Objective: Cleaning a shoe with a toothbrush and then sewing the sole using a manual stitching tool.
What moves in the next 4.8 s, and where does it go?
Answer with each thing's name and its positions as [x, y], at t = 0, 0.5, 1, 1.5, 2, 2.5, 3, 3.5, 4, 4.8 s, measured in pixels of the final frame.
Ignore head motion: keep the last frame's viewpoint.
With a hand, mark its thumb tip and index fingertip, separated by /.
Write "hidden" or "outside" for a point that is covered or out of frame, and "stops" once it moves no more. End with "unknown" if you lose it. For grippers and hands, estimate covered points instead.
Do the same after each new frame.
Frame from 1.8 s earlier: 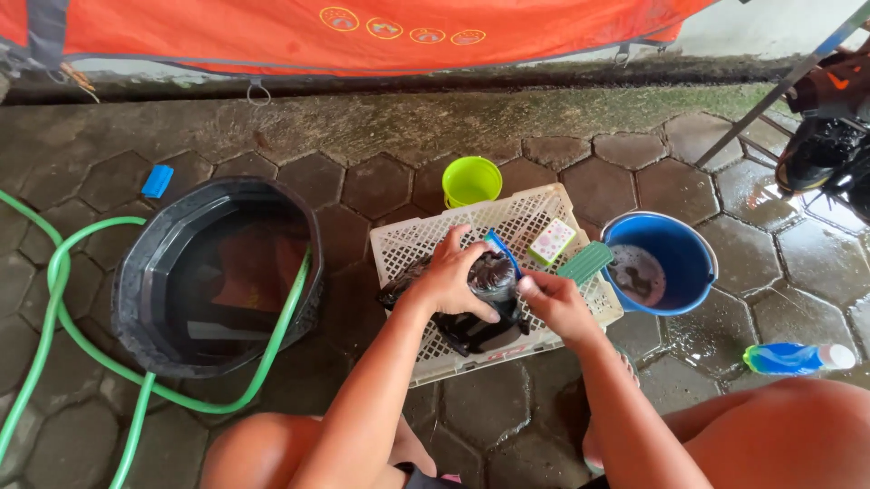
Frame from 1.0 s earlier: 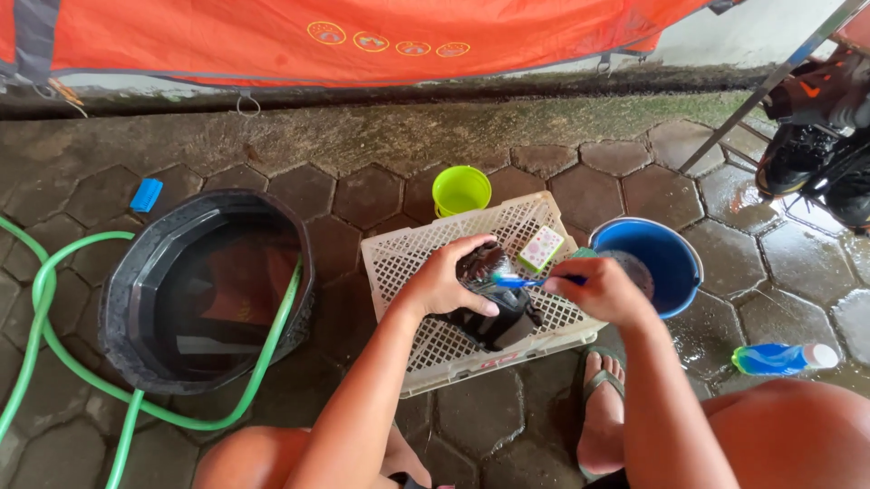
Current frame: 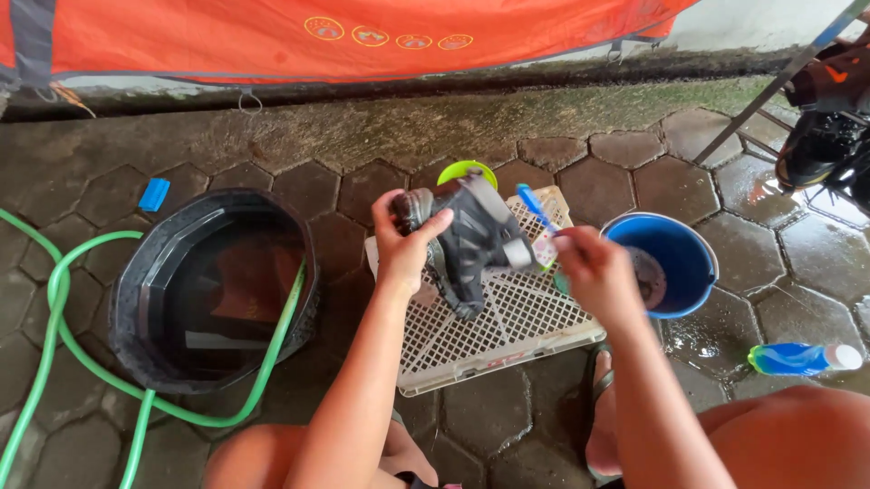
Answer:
grey and black hiking boot: [459, 238] [415, 237] [425, 234] [432, 231] [447, 225] [460, 228] [463, 226] [463, 237] [421, 233] [480, 239]
blue toothbrush: [541, 216] [441, 290] [444, 286] [450, 291] [464, 276] [476, 259] [471, 254] [515, 262] [612, 209] [614, 185]
left hand: [452, 209]/[400, 189] [396, 217]/[354, 237] [406, 212]/[359, 233] [417, 208]/[368, 223] [418, 205]/[392, 199] [446, 214]/[414, 196] [449, 219]/[416, 199] [442, 215]/[410, 200] [396, 213]/[366, 194] [480, 225]/[461, 183]
right hand: [556, 240]/[552, 243] [451, 317]/[443, 332] [450, 311]/[442, 322] [463, 312]/[465, 322] [474, 299]/[467, 313] [481, 282]/[477, 300] [474, 278]/[468, 294] [515, 284]/[512, 302] [621, 240]/[617, 244] [637, 188]/[664, 210]

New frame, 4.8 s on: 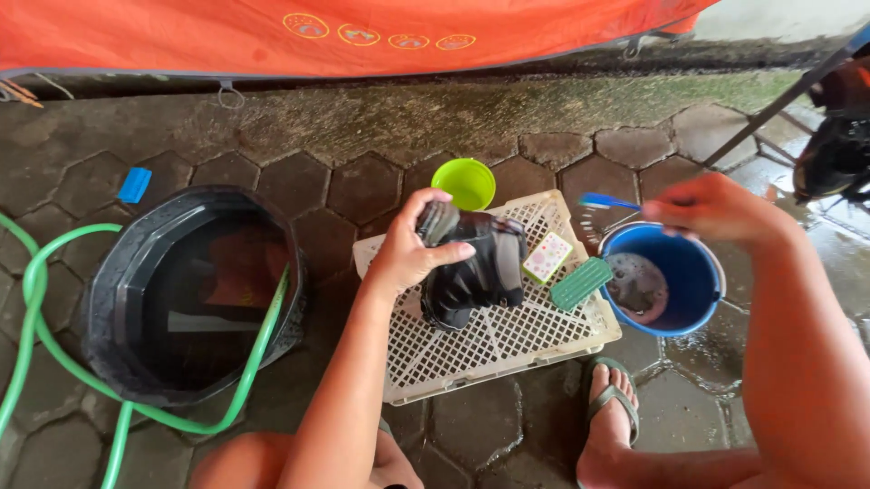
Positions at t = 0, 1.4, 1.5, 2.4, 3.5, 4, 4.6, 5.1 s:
grey and black hiking boot: [469, 265] [504, 300] [504, 301] [498, 309] [474, 310] [448, 310] [440, 319] [425, 308]
blue toothbrush: [618, 204] [526, 246] [539, 239] [538, 249] [534, 249] [498, 253] [470, 260] [460, 267]
left hand: [469, 250]/[450, 201] [522, 306]/[519, 235] [518, 309]/[518, 236] [505, 317]/[514, 241] [487, 307]/[491, 230] [456, 301]/[462, 240] [445, 309]/[457, 252] [426, 284]/[420, 239]
right hand: [644, 209]/[672, 234] [554, 237]/[572, 234] [575, 228]/[590, 228] [559, 239]/[578, 241] [557, 241]/[565, 238] [514, 254]/[515, 261] [486, 263]/[486, 271] [475, 281]/[478, 299]

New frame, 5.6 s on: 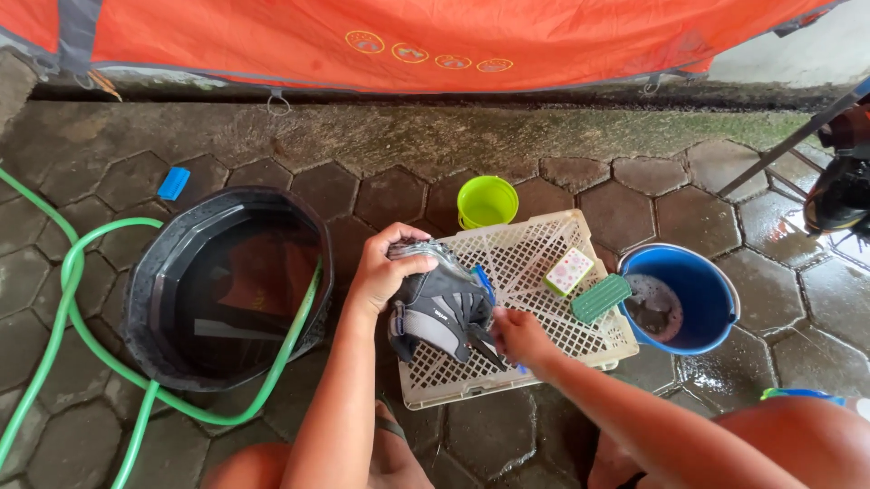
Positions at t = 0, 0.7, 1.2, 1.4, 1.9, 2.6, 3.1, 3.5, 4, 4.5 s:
grey and black hiking boot: [439, 302] [423, 319] [427, 314] [427, 321] [426, 321] [424, 323] [430, 319] stops
blue toothbrush: [489, 293] [494, 319] [491, 313] [478, 307] [490, 313] [437, 304] [477, 314] [473, 313] [489, 311] [474, 306]
left hand: [438, 266]/[428, 237] [422, 268]/[409, 256] [421, 264]/[408, 253] [423, 267]/[410, 256] [424, 273]/[410, 259] [430, 269]/[417, 257] stops
right hand: [496, 311]/[492, 338] [493, 339]/[494, 363] [486, 338]/[491, 359] [474, 325]/[483, 346] [489, 330]/[499, 345] [447, 331]/[457, 349] [478, 334]/[489, 350] [476, 332]/[488, 349] [496, 334]/[503, 346] [479, 329]/[489, 345]

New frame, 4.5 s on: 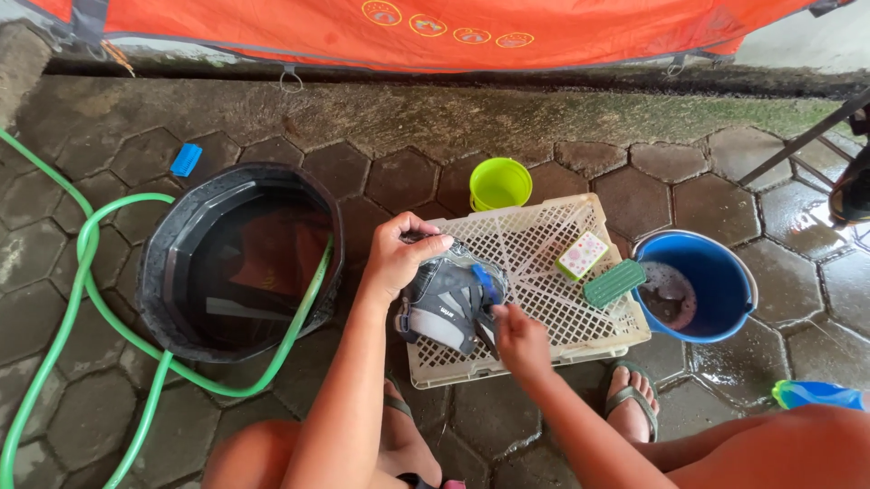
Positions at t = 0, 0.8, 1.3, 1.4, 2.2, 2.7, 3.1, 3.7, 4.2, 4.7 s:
grey and black hiking boot: [449, 293] [456, 263] [474, 247] [484, 244] [502, 227] [493, 246] [482, 241] [489, 234] [498, 231] [497, 233]
blue toothbrush: [488, 287] [476, 314] [716, 228] [700, 266] [568, 209] [507, 235] [509, 224] [505, 227] [497, 240] [518, 218]
left hand: [454, 244]/[439, 233] [398, 195]/[399, 209] [447, 209]/[427, 191] [463, 229]/[438, 188] [479, 185]/[458, 186] [453, 226]/[444, 222] [443, 230]/[439, 225] [450, 221]/[445, 218] [467, 220]/[459, 217] [466, 222]/[462, 213]
right hand: [493, 310]/[502, 326] [493, 332]/[497, 343] [697, 262]/[704, 251] [711, 298]/[708, 309] [596, 239]/[594, 240] [532, 267]/[520, 248] [537, 266]/[520, 245] [534, 260]/[519, 248] [519, 278]/[511, 266] [553, 250]/[545, 259]

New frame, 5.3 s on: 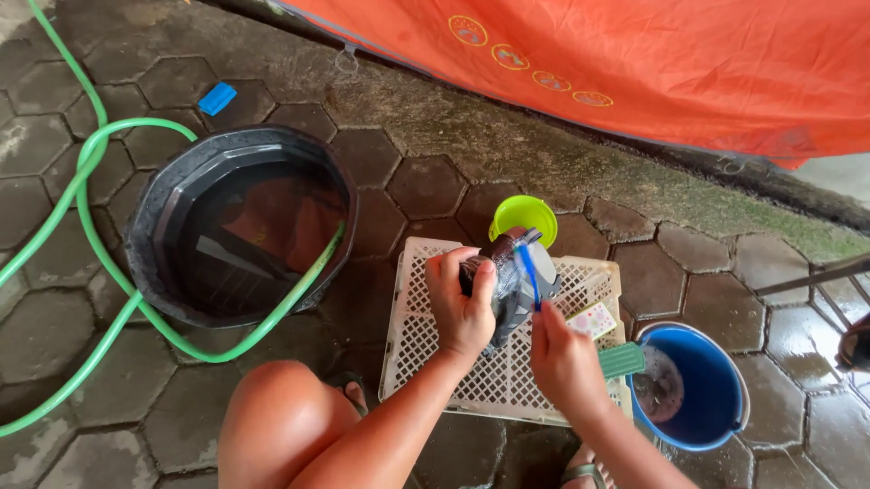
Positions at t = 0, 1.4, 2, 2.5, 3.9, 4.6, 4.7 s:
grey and black hiking boot: [513, 283] [517, 282] [527, 289] [538, 300] [533, 259] [497, 292] [499, 294]
blue toothbrush: [531, 277] [517, 299] [540, 280] [578, 278] [587, 298] [517, 298] [519, 304]
left hand: [487, 267]/[478, 255] [486, 263]/[476, 252] [534, 295]/[509, 244] [534, 312]/[518, 250] [526, 293]/[485, 238] [490, 355]/[492, 325] [491, 359]/[492, 335]
right hand: [537, 320]/[529, 321] [528, 342]/[516, 352] [551, 321]/[547, 309] [606, 302]/[616, 323] [628, 271]/[567, 299] [501, 335]/[513, 337] [497, 339]/[506, 339]

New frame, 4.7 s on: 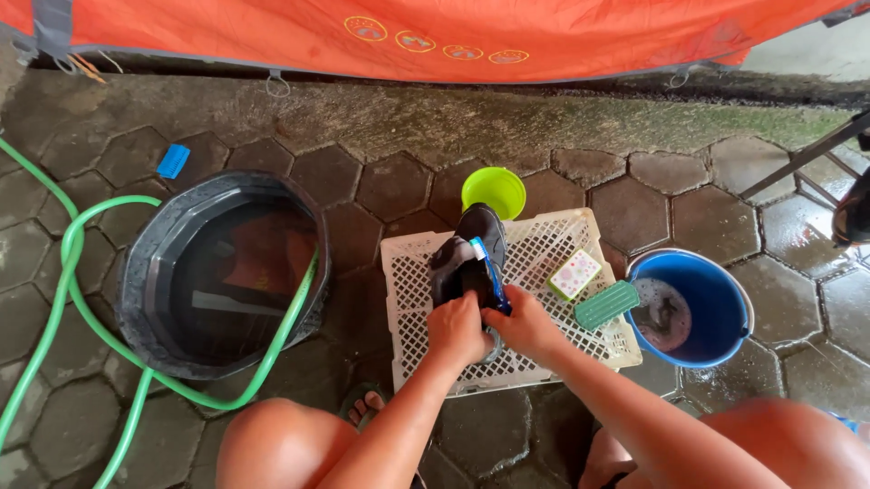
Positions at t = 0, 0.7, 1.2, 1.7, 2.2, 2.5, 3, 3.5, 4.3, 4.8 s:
grey and black hiking boot: [470, 272] [477, 275] [471, 282] [449, 277] [463, 280] [460, 276] [442, 272] [447, 270] [455, 273] [473, 277]
blue toothbrush: [492, 276] [666, 319] [623, 245] [514, 297] [495, 273] [507, 279] [482, 282] [501, 295] [528, 286] [512, 264]
left hand: [478, 335]/[474, 312] [493, 296]/[483, 272] [467, 274]/[466, 281] [442, 273]/[442, 286] [463, 272]/[462, 292] [454, 268]/[455, 282] [427, 252]/[449, 261] [414, 252]/[429, 254] [459, 267]/[453, 269] [482, 309]/[474, 276]
right hand: [478, 315]/[490, 312] [681, 342]/[682, 335] [669, 258]/[659, 259] [547, 305]/[562, 317] [523, 290]/[536, 303] [538, 299]/[553, 305] [506, 302]/[523, 318] [539, 309]/[546, 320] [564, 293]/[575, 300] [542, 284]/[553, 301]

